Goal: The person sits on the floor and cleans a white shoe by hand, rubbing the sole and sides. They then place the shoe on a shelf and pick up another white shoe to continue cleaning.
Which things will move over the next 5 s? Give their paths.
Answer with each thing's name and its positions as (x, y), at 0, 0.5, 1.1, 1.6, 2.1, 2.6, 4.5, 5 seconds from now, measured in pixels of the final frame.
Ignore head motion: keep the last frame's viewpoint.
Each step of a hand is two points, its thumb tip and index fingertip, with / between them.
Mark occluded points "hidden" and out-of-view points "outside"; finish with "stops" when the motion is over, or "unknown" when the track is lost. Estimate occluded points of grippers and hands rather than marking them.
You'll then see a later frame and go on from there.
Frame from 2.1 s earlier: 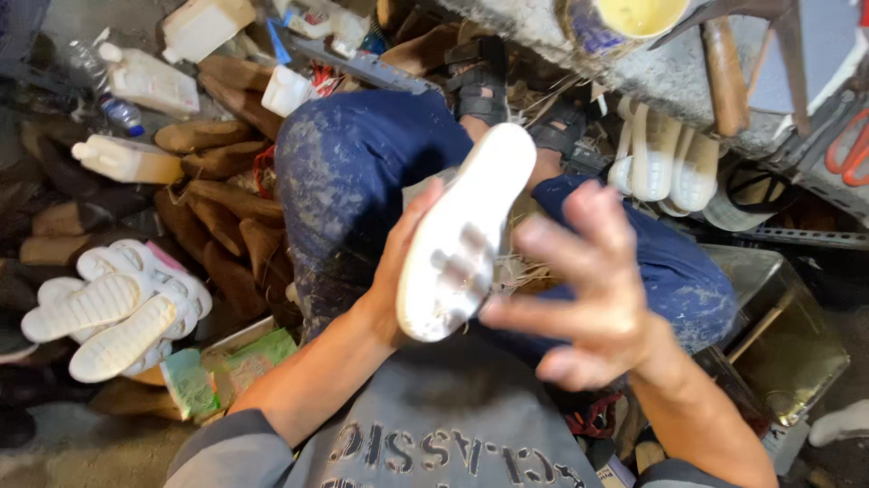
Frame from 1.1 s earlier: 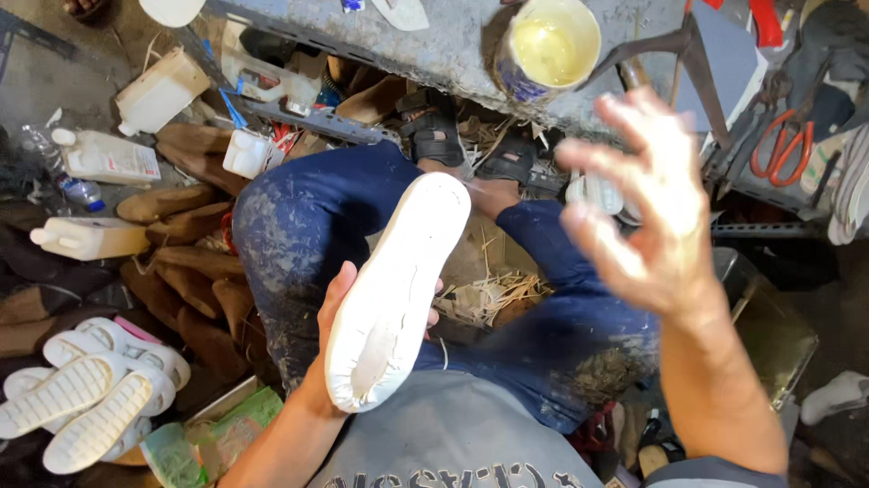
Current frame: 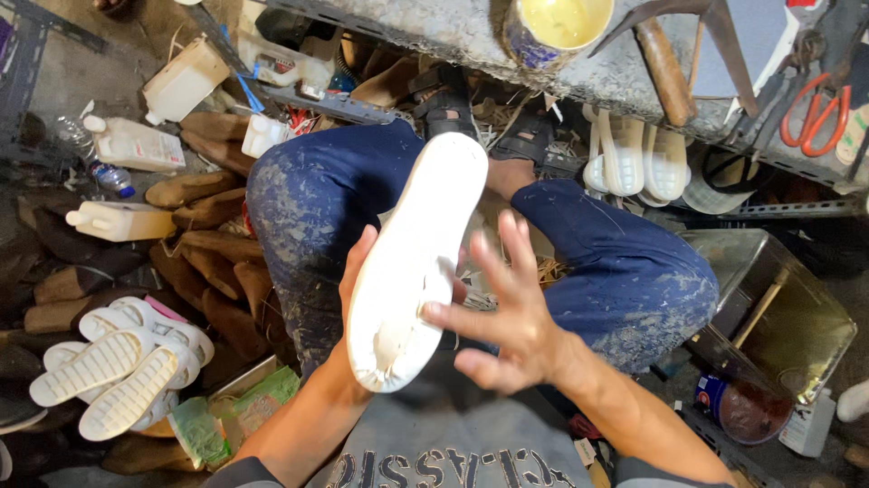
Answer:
white slip-on shoe on a last: (415, 262) (398, 234) (406, 236) (441, 266) (477, 402) (676, 439) outside outside
left hand: (369, 235)/(450, 229) (349, 216)/(417, 197) (356, 220)/(431, 213) (407, 241)/(461, 244) (512, 361)/(518, 357) (491, 159)/(482, 169) unknown
right hand: (461, 361)/(428, 315) (441, 388)/(422, 334) (452, 360)/(434, 302) (496, 460)/(450, 389) (586, 369)/(530, 297) outside/(742, 366) outside unknown

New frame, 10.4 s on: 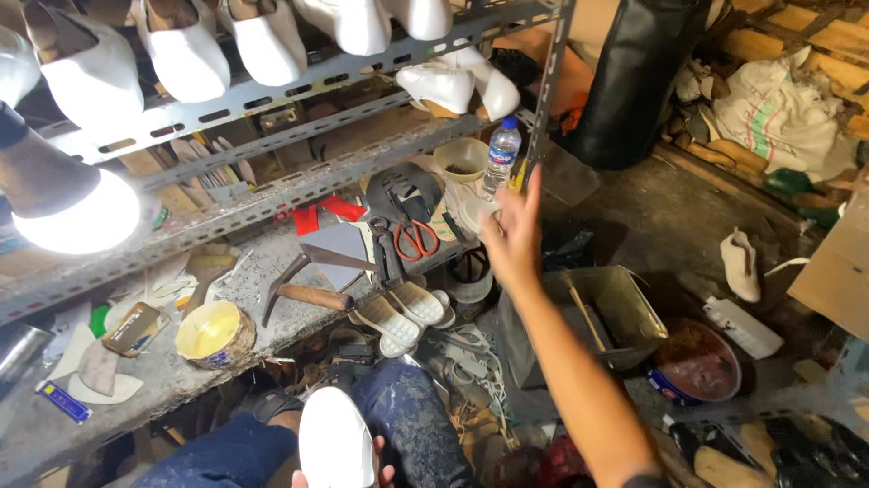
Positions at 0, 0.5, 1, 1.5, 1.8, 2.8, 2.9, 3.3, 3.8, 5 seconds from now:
white slip-on shoe on a last: (437, 85) (436, 83) (427, 171) (431, 211) (435, 242) (270, 168) (256, 161) (165, 150) (81, 241) (81, 241)
white slip-on shoe on a last: (337, 445) (319, 459) (301, 473) outside outside outside outside outside outside outside
right hand: (481, 218)/(538, 179) (437, 87)/(504, 40) (487, 203)/(485, 200) (492, 248)/(490, 243) (497, 288)/(504, 274) (322, 195)/(360, 181) (291, 181)/(351, 167) (291, 169)/(304, 153) (284, 322)/(314, 268) (243, 361)/(238, 345)

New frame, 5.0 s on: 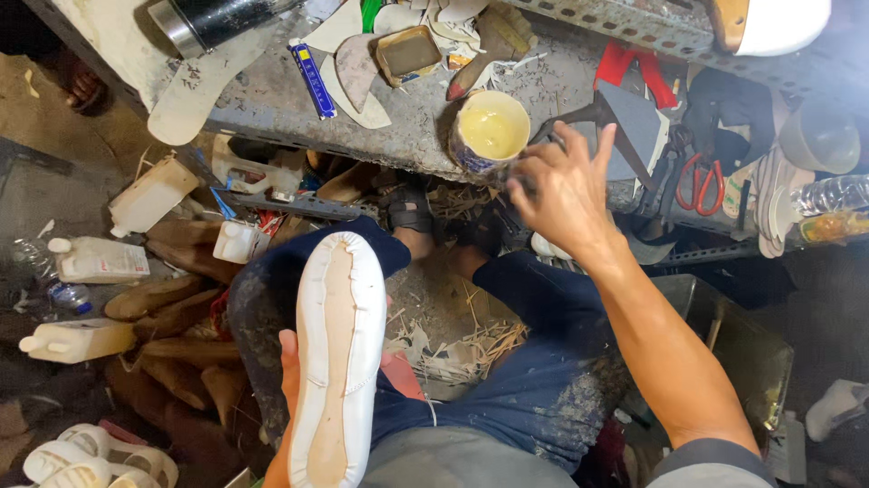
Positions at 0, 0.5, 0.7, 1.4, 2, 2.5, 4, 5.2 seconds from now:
white slip-on shoe on a last: (335, 359) (423, 435) (460, 451) (495, 448) (477, 443) (469, 441) (451, 444) (453, 452)
left hand: (285, 340)/(358, 299) (415, 467)/(412, 371) outside/(453, 404) outside/(491, 421) outside/(471, 409) (465, 471)/(461, 381) (452, 428)/(450, 357) (455, 424)/(454, 359)
right hand: (516, 186)/(524, 166) (568, 395)/(588, 331) (527, 461)/(534, 396) (580, 453)/(544, 400) (529, 470)/(520, 431) (512, 439)/(550, 415) (500, 477)/(478, 444) (516, 483)/(480, 436)

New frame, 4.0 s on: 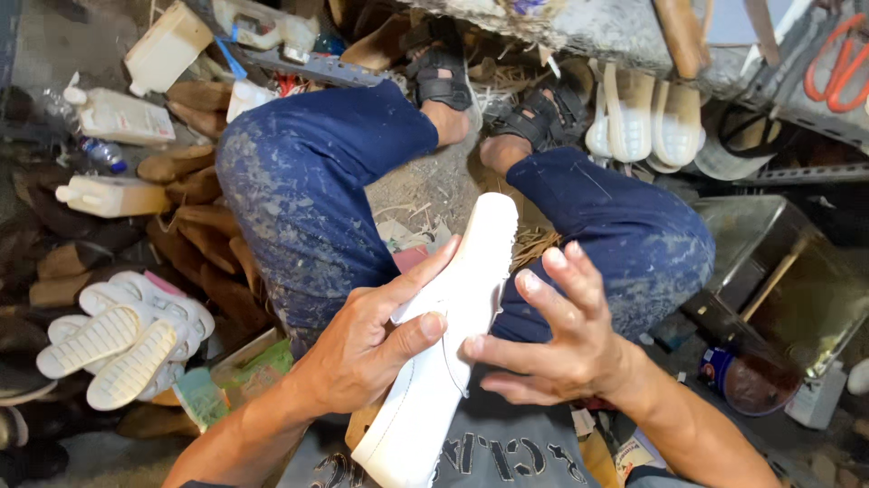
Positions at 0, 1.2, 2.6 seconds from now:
right hand: (489, 382)/(469, 346) (507, 391)/(475, 338) (539, 359)/(528, 355)

